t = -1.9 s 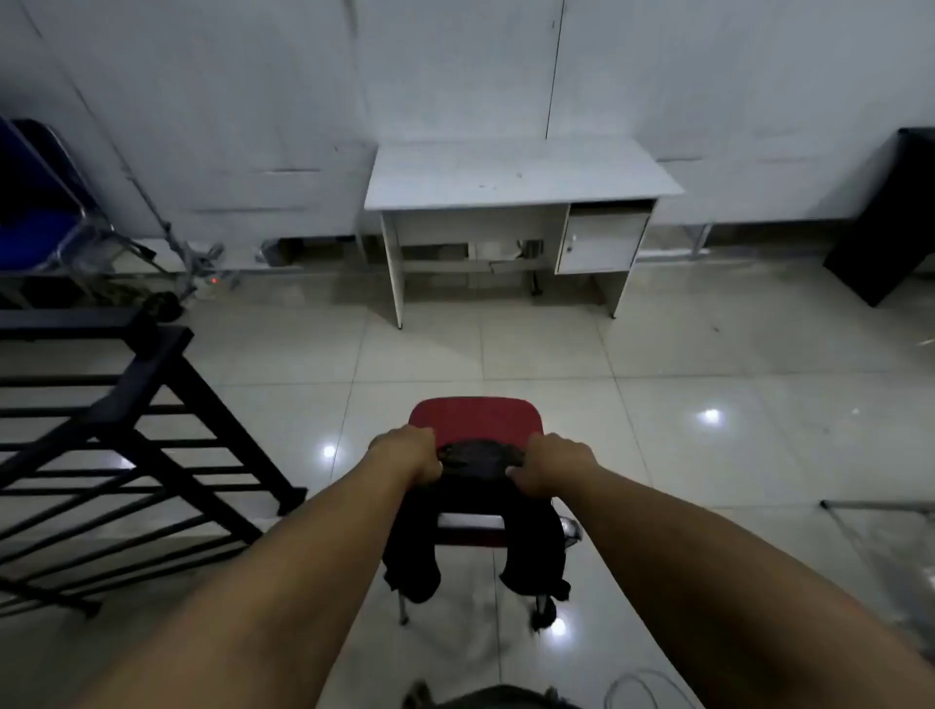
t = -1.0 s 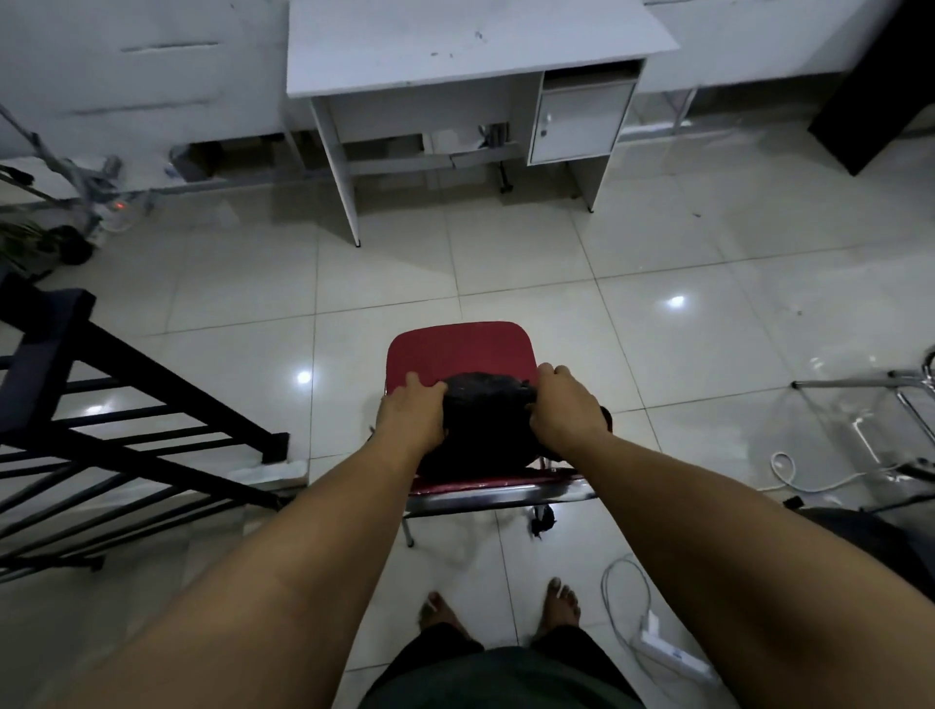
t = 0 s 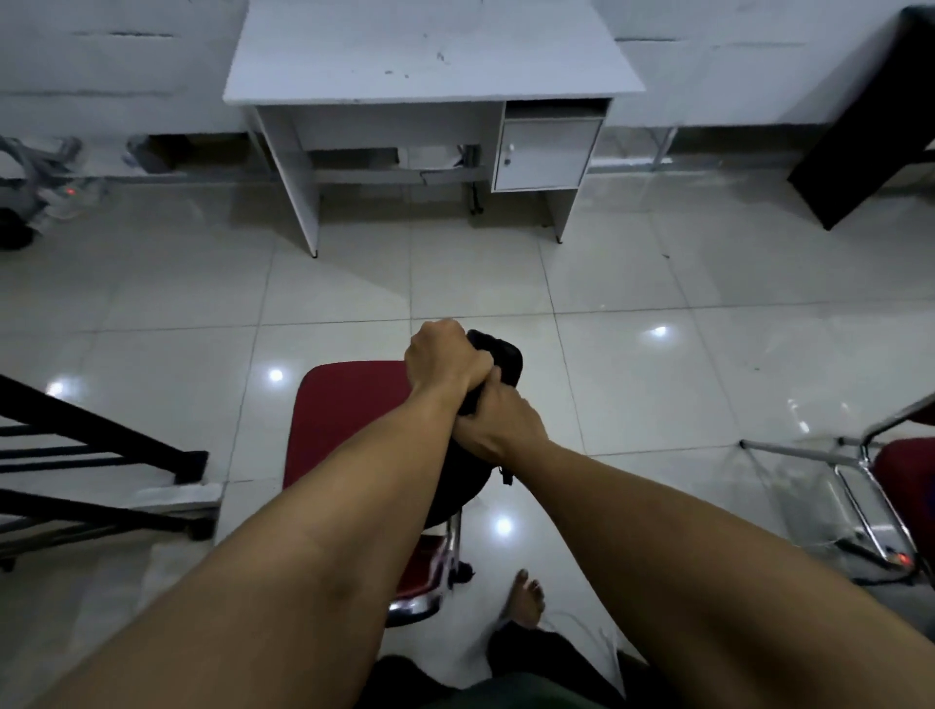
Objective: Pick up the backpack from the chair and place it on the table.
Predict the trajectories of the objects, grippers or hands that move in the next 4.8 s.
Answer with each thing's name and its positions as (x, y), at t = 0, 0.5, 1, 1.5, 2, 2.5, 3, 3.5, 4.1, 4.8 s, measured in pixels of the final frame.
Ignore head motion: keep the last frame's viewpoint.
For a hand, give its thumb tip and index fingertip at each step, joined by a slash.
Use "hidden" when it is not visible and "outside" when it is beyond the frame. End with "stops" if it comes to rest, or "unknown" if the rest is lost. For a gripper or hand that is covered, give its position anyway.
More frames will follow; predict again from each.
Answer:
black backpack: (470, 439) (532, 352) (578, 260) (590, 118) outside outside outside outside outside outside
left hand: (469, 357)/(462, 361) (561, 264)/(558, 281) (557, 196)/(542, 152) (582, 19)/(580, 4) outside outside outside outside outside outside
right hand: (438, 408)/(473, 393) (583, 298)/(574, 295) (655, 158)/(638, 149) (681, 5)/outside outside outside outside outside outside outside

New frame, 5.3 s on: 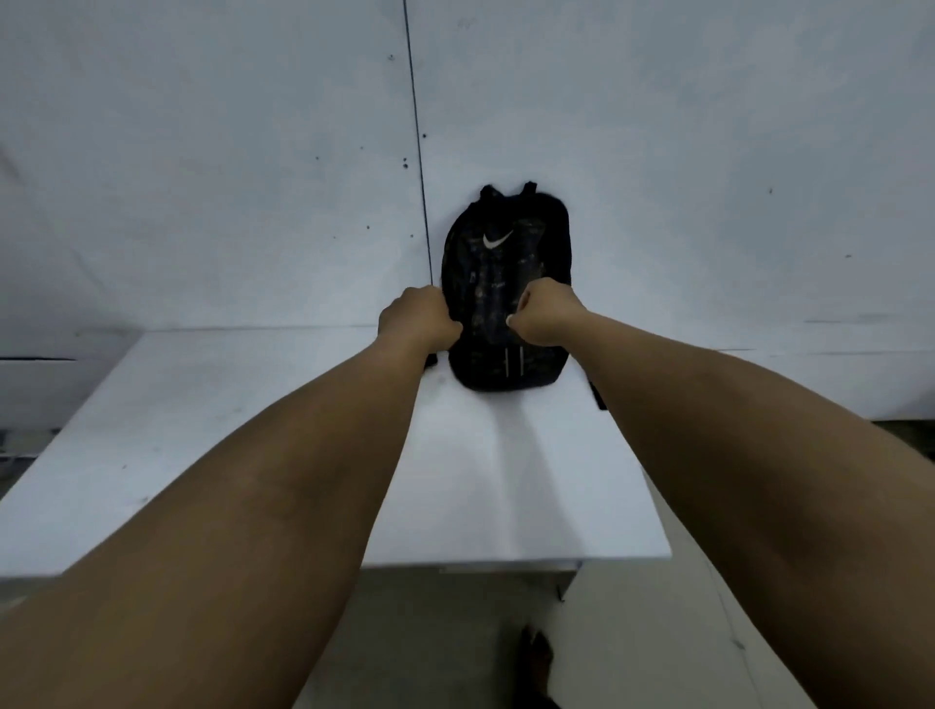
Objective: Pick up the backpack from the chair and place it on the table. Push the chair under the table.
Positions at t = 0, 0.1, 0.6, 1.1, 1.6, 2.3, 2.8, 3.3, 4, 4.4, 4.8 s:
left hand: (452, 326)/(443, 321) (441, 365)/(430, 359) (371, 608)/(357, 583) outside unknown
right hand: (512, 318)/(523, 324) (501, 362)/(511, 364) (473, 621)/(486, 598) outside unknown

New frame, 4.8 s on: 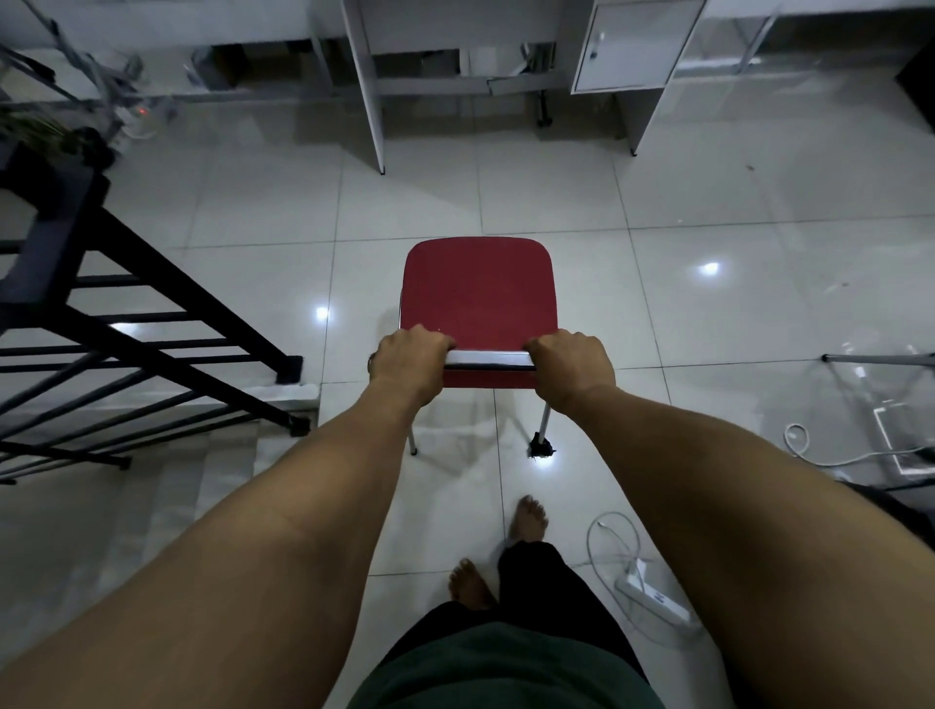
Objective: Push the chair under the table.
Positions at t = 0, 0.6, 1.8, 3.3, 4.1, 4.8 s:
red chair with chrome frame: (479, 316) (483, 240) (482, 111) (491, 70) (499, 77) (500, 70)
left hand: (432, 371)/(449, 352) (456, 236)/(468, 219) (465, 27)/(471, 18) outside outside outside
right hand: (549, 370)/(537, 366) (557, 228)/(546, 223) (542, 15)/(532, 13) outside outside outside

